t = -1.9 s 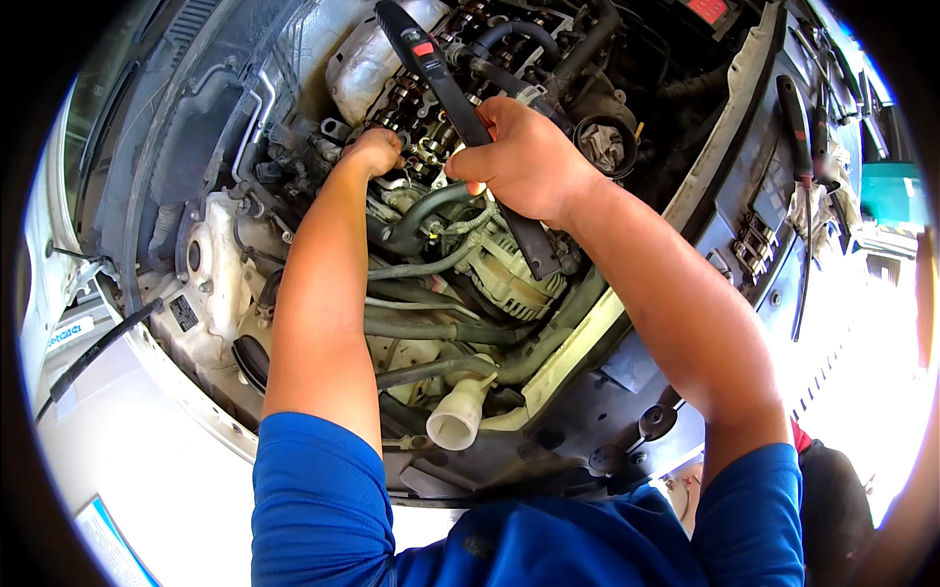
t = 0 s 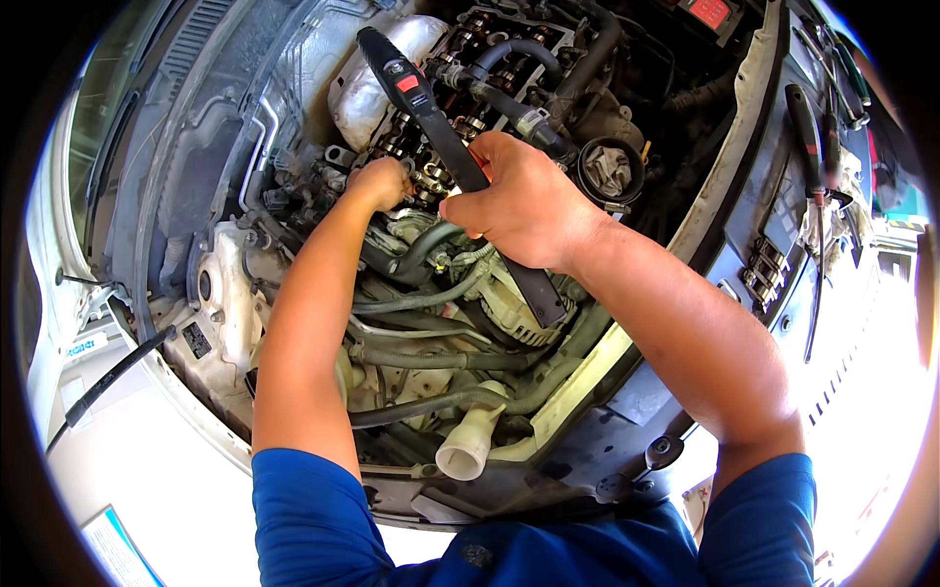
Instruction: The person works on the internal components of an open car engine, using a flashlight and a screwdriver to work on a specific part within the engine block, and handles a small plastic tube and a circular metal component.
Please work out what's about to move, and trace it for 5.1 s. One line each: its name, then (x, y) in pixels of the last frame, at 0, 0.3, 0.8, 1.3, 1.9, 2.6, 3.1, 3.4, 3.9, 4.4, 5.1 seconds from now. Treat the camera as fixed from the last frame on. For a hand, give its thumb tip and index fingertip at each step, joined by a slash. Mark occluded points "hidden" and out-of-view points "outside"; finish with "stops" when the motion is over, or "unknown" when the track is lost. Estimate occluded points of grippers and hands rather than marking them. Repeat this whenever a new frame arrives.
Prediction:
small silver metal tool: hidden (410, 184) (411, 175) (402, 185) (396, 184) (393, 177) (400, 175) (407, 177) (419, 171) (423, 166) (419, 159)
left hand: (399, 198)/(403, 194) (402, 201)/(406, 190) (405, 200)/(401, 194) (405, 207)/(410, 198) (404, 201)/(406, 191) (409, 197)/(412, 188) (411, 194)/(413, 186) (412, 193)/(412, 185) (417, 188)/(417, 178) (415, 183)/(421, 175) (410, 178)/(420, 167)

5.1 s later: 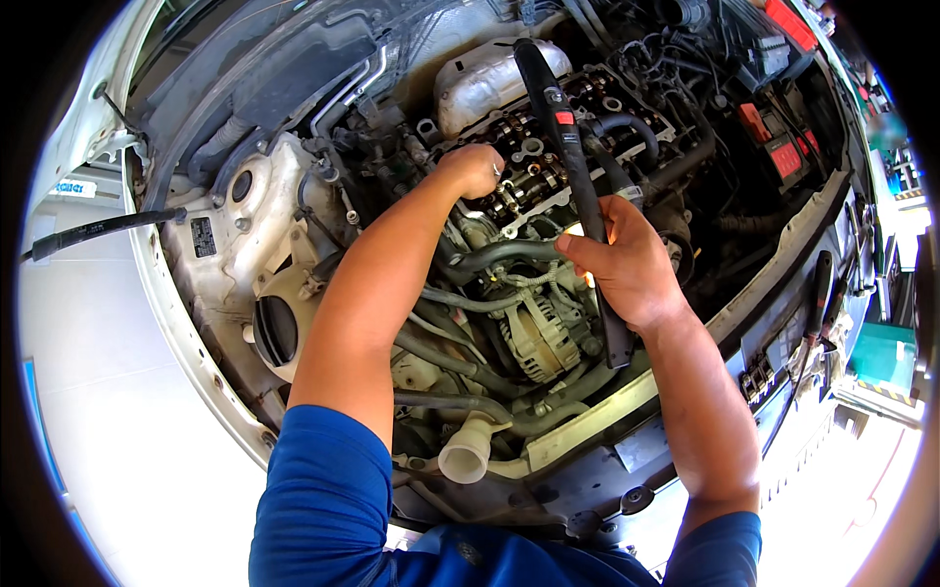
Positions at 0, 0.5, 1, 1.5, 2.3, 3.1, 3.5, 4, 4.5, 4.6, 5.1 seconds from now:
black bar flashlight with red button: (583, 192) (581, 196) (572, 199) (575, 205) (554, 187) (542, 160) stops
small silver metal tool: (496, 172) (489, 176) (484, 181) (481, 180) (497, 182) (481, 182) (483, 186) (475, 190) stops
left hand: (481, 184)/(493, 179) (483, 191)/(487, 185) (482, 188)/(487, 187) (488, 193)/(488, 187) (494, 191)/(494, 188) (485, 194)/(482, 187) (485, 194)/(489, 187) (483, 196)/(483, 188) (464, 198)/(473, 191) (464, 199)/(474, 193) (472, 197)/(472, 192)
right hand: (562, 240)/(576, 222) (569, 244)/(585, 222) (574, 248)/(591, 225) (572, 253)/(593, 221) (561, 215)/(579, 211) (550, 183)/(554, 174) (484, 199)/(487, 177) (479, 195)/(482, 188) (487, 192)/(486, 186) (488, 191)/(487, 185) (481, 199)/(483, 189)

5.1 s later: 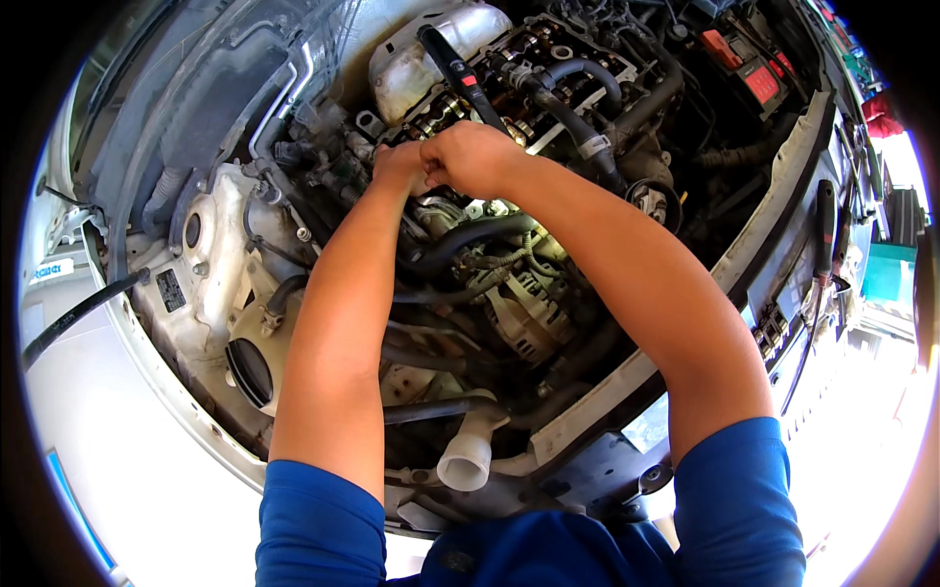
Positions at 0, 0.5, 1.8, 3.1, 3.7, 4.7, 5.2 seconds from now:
small silver metal tool: (430, 170) hidden (442, 155) (440, 145) (409, 175) (436, 175) hidden
left hand: (433, 180)/(433, 175) (440, 176)/(437, 170) (441, 174)/(443, 168) (441, 172)/(445, 162) (414, 184)/(412, 164) (438, 189)/(433, 173) (448, 189)/(438, 168)
right hand: (437, 182)/(438, 172) (450, 179)/(446, 168) (436, 167)/(443, 152) (436, 162)/(435, 157) (426, 181)/(424, 173) (444, 181)/(440, 173) (465, 173)/(462, 172)

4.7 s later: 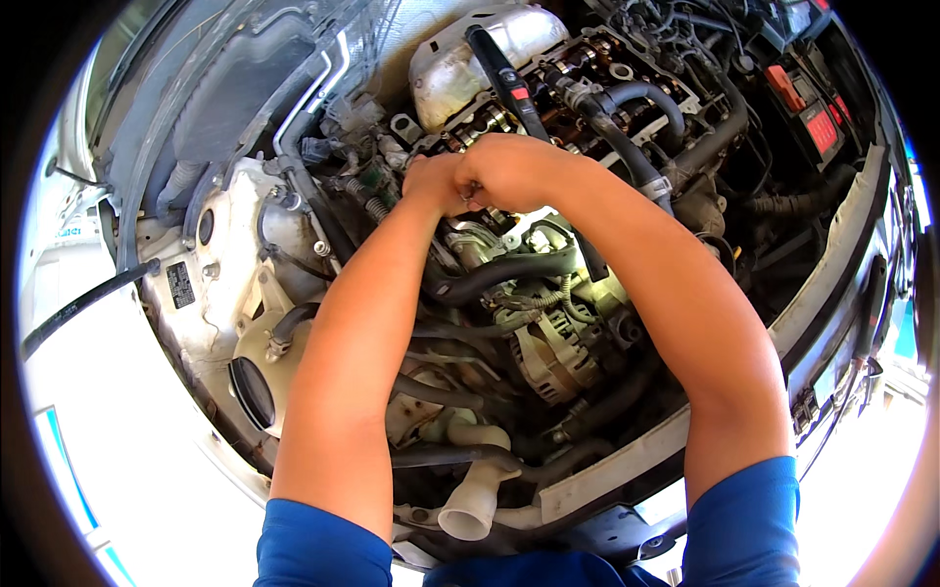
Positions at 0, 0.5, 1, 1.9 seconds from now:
small silver metal tool: (470, 194) hidden hidden (486, 172)
right hand: (479, 205)/(474, 194) (503, 197)/(499, 194) (506, 202)/(507, 197) (479, 192)/(497, 185)

